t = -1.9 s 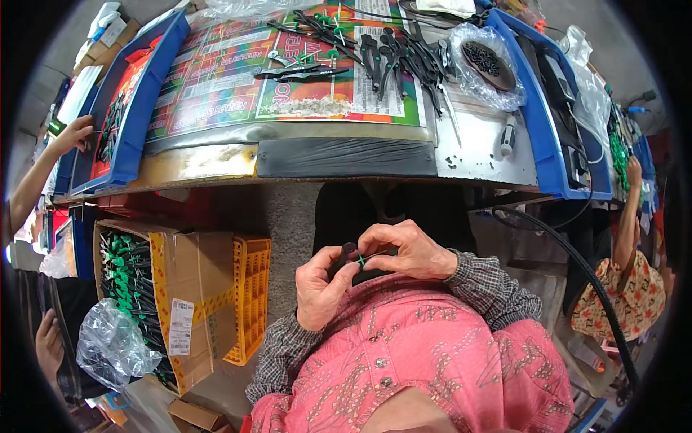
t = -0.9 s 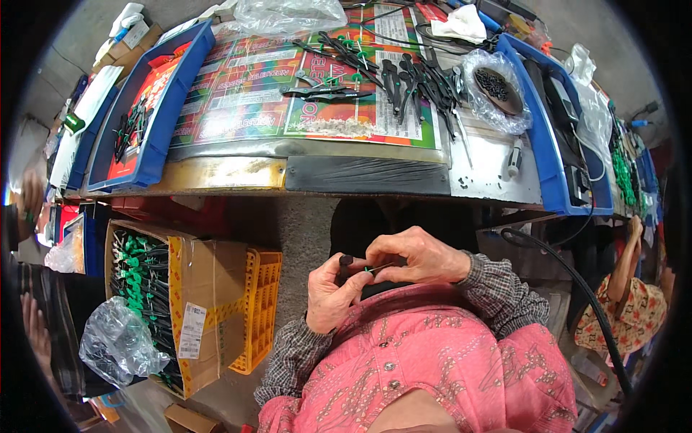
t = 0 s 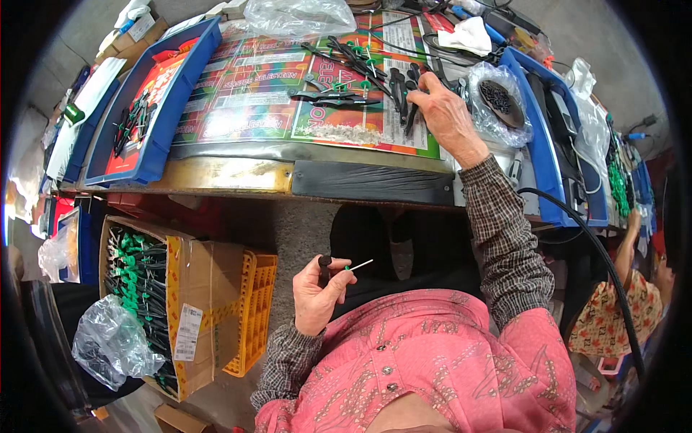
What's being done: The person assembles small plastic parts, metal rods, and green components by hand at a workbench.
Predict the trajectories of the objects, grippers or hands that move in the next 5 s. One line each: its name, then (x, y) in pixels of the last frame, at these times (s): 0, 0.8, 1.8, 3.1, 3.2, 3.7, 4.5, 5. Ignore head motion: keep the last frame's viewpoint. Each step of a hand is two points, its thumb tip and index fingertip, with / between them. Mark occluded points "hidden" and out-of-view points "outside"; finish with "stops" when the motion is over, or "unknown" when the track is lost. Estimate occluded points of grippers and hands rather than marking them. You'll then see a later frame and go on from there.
black plastic compass leg: (323, 271) (317, 286) (336, 292) (351, 291) (353, 293) (354, 293) (352, 285) (352, 287)
metal rod with green wheel: (348, 268) (345, 282) (361, 288) (370, 281) stops
black plastic compass leg: (413, 103) (404, 195) (407, 256) (402, 260) (403, 262) (401, 265) (404, 259) (403, 258)
left hand: (346, 274)/(347, 264) (343, 287)/(342, 275) (364, 295)/(359, 283) (375, 289)/(366, 276) stops
right hand: (423, 103)/(422, 102) (408, 211)/(403, 203) (406, 268)/(396, 257) (399, 272)/(392, 263) (399, 273)/(392, 264) (397, 273)/(390, 266) (399, 268)/(395, 261) (397, 268)/(395, 260)

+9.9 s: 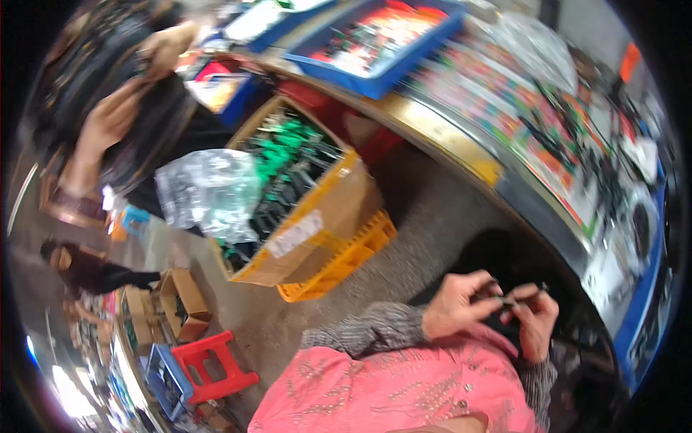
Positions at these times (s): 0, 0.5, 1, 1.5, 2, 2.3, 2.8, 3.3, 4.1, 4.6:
left hand: (496, 304)/(495, 295) (494, 308)/(499, 293) (498, 307)/(502, 293) (502, 304)/(505, 289) (502, 304)/(506, 290) (503, 304)/(508, 290) (503, 305)/(507, 290) (494, 306)/(503, 294) (493, 308)/(500, 293) (502, 305)/(506, 290)

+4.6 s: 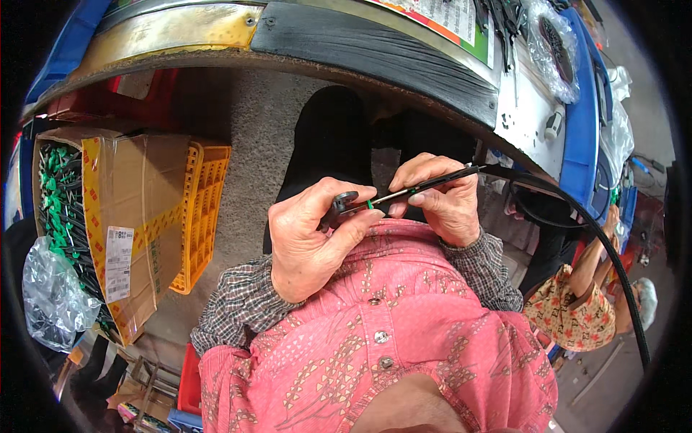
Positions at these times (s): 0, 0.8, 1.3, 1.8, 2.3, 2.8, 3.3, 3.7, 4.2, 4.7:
black plastic compass leg: (334, 210) (341, 206) (345, 210) (344, 196) (352, 183) (353, 184) (351, 189) (349, 195) (352, 205) (364, 228)
metal rod with green wheel: (370, 205) (375, 201) (378, 202) (380, 196) (385, 188) (385, 189) (384, 194) (382, 197) (376, 202) (373, 203)
black plastic compass leg: (422, 186) (423, 187) (422, 188) (432, 179) (433, 180) (434, 183) (433, 189) (424, 188) (414, 184) (397, 185)
left hand: (374, 216)/(367, 193) (376, 210)/(375, 191) (379, 212)/(375, 191) (384, 206)/(379, 194) (388, 195)/(384, 183) (389, 196)/(386, 183) (387, 201)/(385, 186) (384, 208)/(378, 191) (372, 213)/(374, 194) (363, 219)/(371, 207)
right hand: (413, 198)/(409, 183) (414, 195)/(405, 181) (411, 197)/(406, 180) (423, 191)/(418, 175) (424, 190)/(419, 176) (423, 194)/(417, 177) (420, 199)/(415, 180) (415, 197)/(410, 183) (409, 197)/(403, 189) (397, 201)/(394, 199)

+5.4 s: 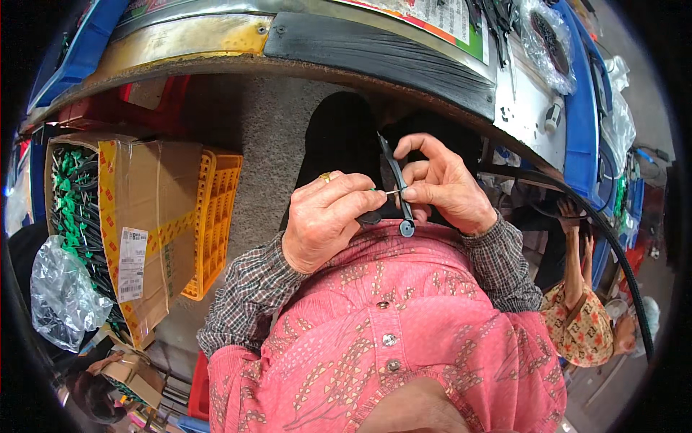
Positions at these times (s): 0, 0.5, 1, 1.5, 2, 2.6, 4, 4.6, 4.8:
black plastic compass leg: (365, 218) (344, 194) (331, 186) (331, 175) (337, 192) (352, 195) (360, 196) (351, 195) (352, 194)
metal rod with green wheel: (374, 194) (368, 187) (364, 179) (365, 177) (367, 173) (378, 169) (378, 168) (369, 166) (368, 167)
black plastic compass leg: (398, 182) (404, 183) (391, 175) (391, 166) (390, 148) (394, 139) (392, 137) (381, 139) (380, 140)
left hand: (368, 209)/(376, 197) (369, 198)/(369, 180) (363, 192)/(360, 171) (347, 171)/(364, 165) (358, 178)/(362, 135) (370, 183)/(364, 124) (377, 171)/(357, 105) (375, 163)/(358, 112) (373, 162)/(360, 114)
right hand: (406, 191)/(399, 159) (409, 175)/(389, 164) (403, 175)/(391, 166) (403, 169)/(397, 160) (380, 193)/(392, 147) (377, 205)/(398, 131) (379, 209)/(394, 135) (374, 211)/(387, 137) (373, 209)/(386, 139)

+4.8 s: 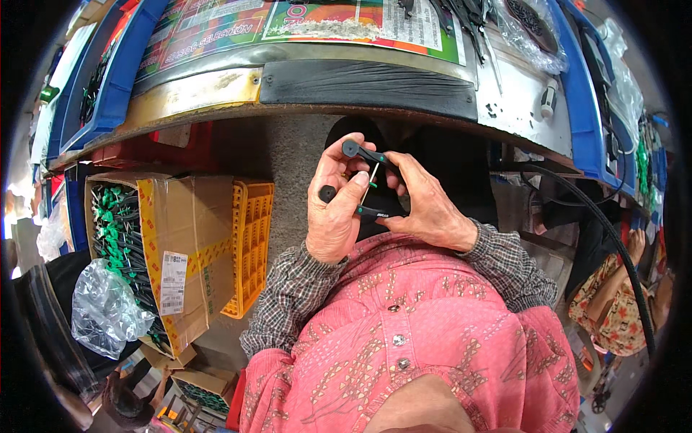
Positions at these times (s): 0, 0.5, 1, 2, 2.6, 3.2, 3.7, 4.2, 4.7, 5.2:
black plastic compass leg: (358, 209) (359, 208) (360, 211) (356, 217) (356, 217) (356, 213) (356, 207) (366, 189) (360, 198) (356, 204)
metal rod with green wheel: (370, 183) (367, 183) (368, 186) (364, 194) (362, 193) (362, 195) (361, 198) (369, 182) (365, 189) (362, 195)
black plastic compass leg: (377, 157) (372, 160) (370, 161) (365, 169) (364, 169) (362, 176) (364, 192) (373, 175) (364, 183) (363, 187)
left hand: (369, 178)/(355, 136) (367, 173)/(353, 140) (370, 176)/(351, 142) (295, 162)/(340, 152) (290, 160)/(339, 153) (290, 160)/(338, 163) (288, 162)/(342, 178) (352, 190)/(341, 167) (346, 181)/(343, 165) (347, 185)/(345, 166)
right hand: (382, 221)/(384, 155) (382, 221)/(379, 160) (378, 221)/(376, 158) (377, 230)/(373, 168) (374, 230)/(370, 168) (374, 224)/(369, 176) (373, 219)/(369, 193) (375, 212)/(375, 181) (375, 209)/(372, 192) (374, 203)/(374, 199)

